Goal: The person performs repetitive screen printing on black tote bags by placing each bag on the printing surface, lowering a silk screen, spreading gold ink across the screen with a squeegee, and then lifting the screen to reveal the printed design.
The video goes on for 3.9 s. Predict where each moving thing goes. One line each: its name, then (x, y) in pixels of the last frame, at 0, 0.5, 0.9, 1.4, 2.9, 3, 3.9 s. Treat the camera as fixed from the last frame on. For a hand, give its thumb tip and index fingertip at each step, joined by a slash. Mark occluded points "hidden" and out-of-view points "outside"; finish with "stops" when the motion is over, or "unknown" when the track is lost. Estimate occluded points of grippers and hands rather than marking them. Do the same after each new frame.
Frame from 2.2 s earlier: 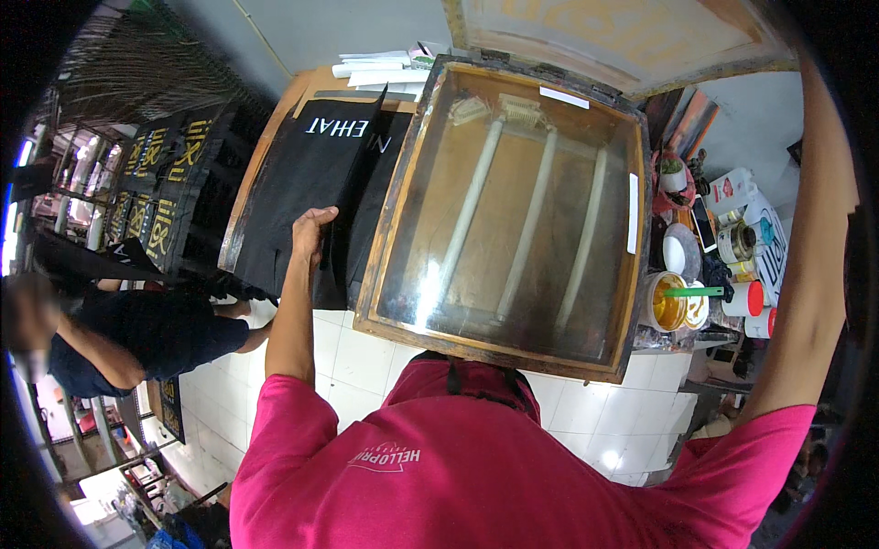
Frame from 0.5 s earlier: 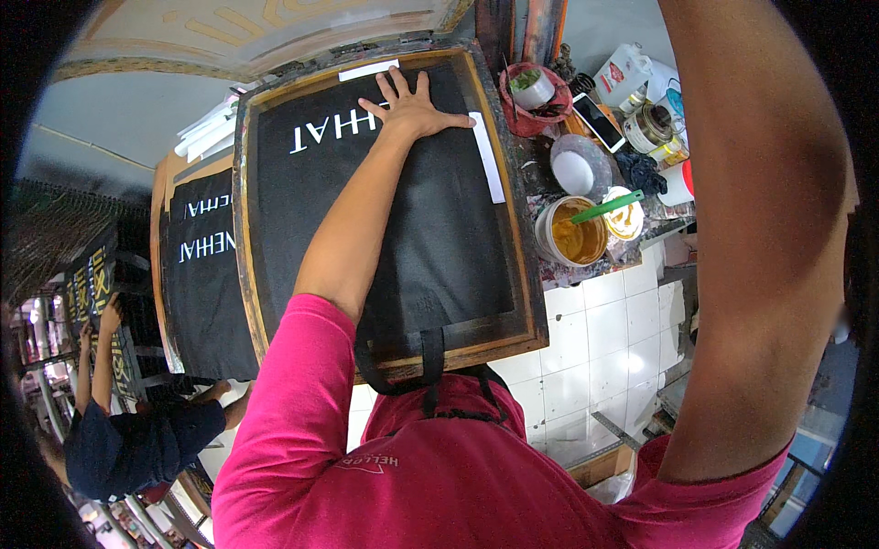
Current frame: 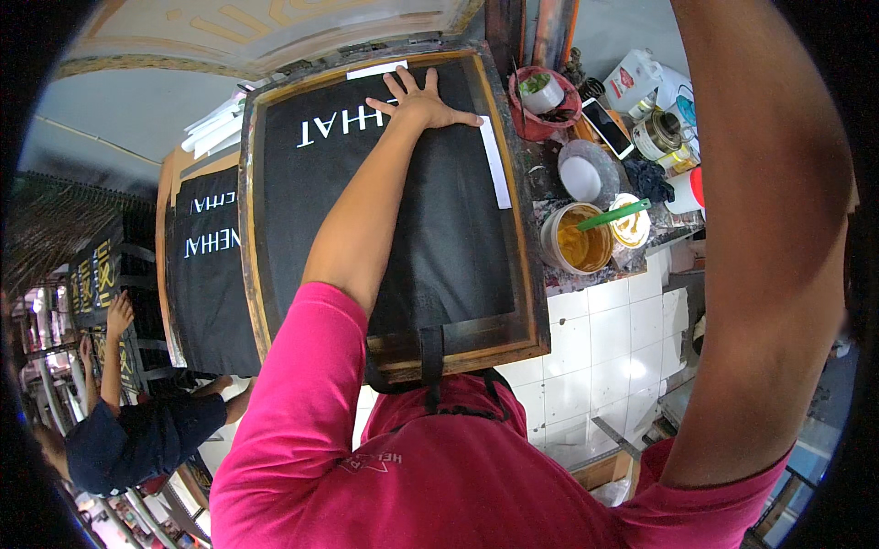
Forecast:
hinged silk screen frame: hidden (254, 59) (359, 207) (364, 201) (357, 209) stops
wooden squeegee: hidden hidden (377, 275) (376, 318) (342, 162) (342, 168) (383, 310)
left hand: (482, 126)/(429, 71) (329, 65)/(339, 41) (339, 340)/(348, 357) (344, 344)/(349, 357) (301, 186)/(292, 165) (301, 192)/(292, 171) (323, 344)/(253, 309)

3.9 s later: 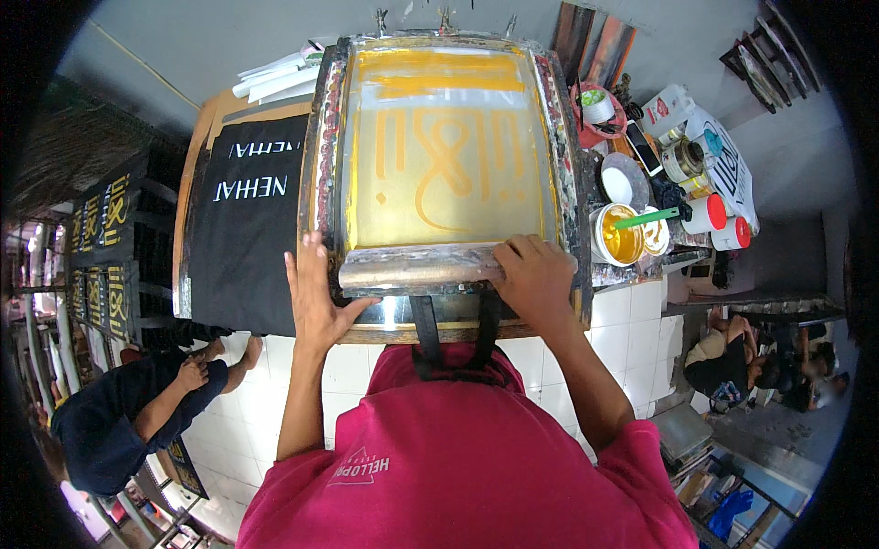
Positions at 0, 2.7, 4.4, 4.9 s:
hinged silk screen frame: (445, 165) hidden hidden (434, 149)
wooden squeegee: (450, 266) hidden hidden (422, 155)
black tote bag with white lettering: (242, 240) (386, 235) (432, 189) (447, 191)
left hand: (372, 299)/(317, 243) (471, 248)/(465, 199) (545, 105)/(502, 49) (371, 276)/(390, 293)

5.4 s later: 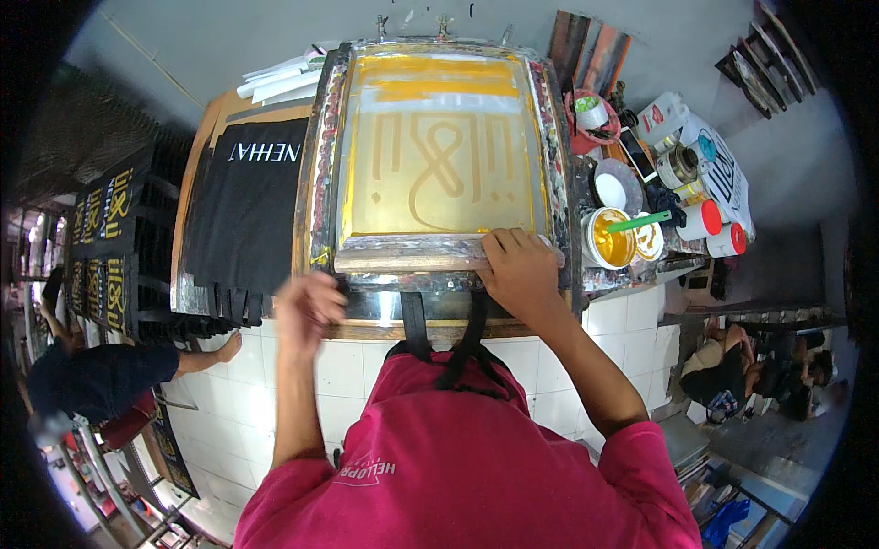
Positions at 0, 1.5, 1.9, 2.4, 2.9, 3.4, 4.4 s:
wooden squeegee: (446, 254) (443, 262) (443, 261) (441, 265) (435, 247) (437, 270) (416, 61)
left hand: (307, 276)/(329, 281) (229, 271)/(223, 275) (295, 220)/(293, 196) (461, 179)/(494, 154) (255, 275)/(261, 277) (290, 291)/(293, 288) (377, 66)/(373, 47)
right hand: (481, 266)/(488, 245) (479, 278)/(484, 254) (482, 274)/(488, 255) (476, 282)/(482, 255) (475, 254)/(484, 244) (477, 275)/(478, 261) (446, 80)/(473, 63)

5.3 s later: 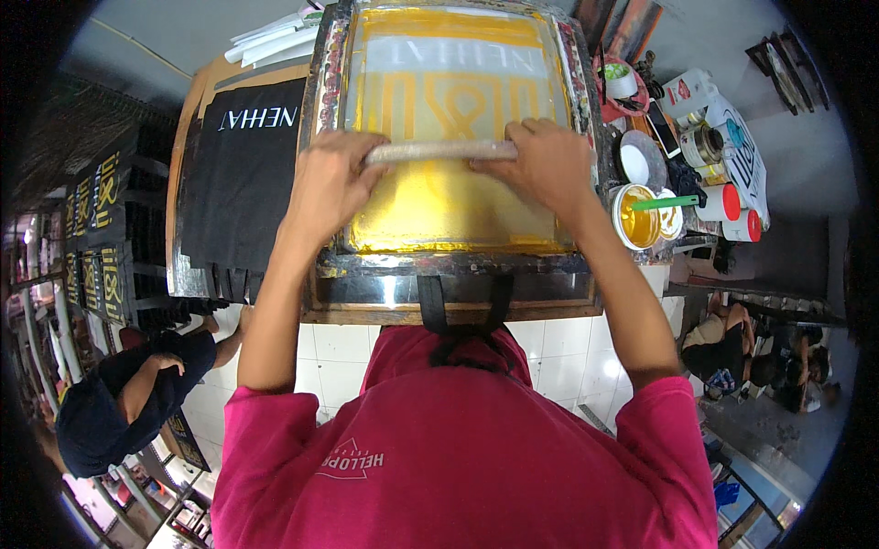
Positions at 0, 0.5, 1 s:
hinged silk screen frame: (453, 135) (453, 135) (449, 93)
wooden squeegee: (442, 152) (453, 251) (452, 175)
left hand: (391, 167)/(383, 143) (384, 283)/(373, 230) (329, 250)/(142, 249)
right hand: (481, 167)/(519, 147) (501, 262)/(514, 240) (590, 182)/(599, 159)

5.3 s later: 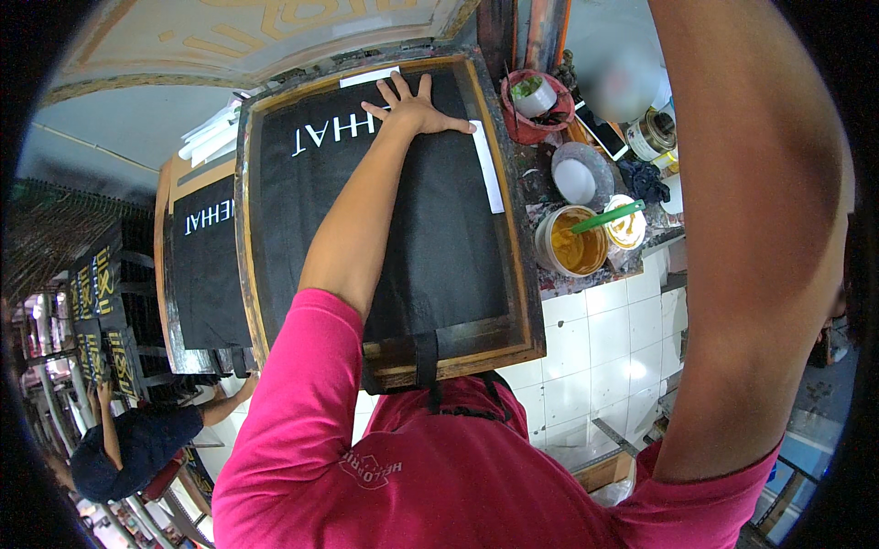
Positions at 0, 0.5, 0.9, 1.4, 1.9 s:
wooden squeegee: hidden hidden hidden (347, 271) (367, 313)

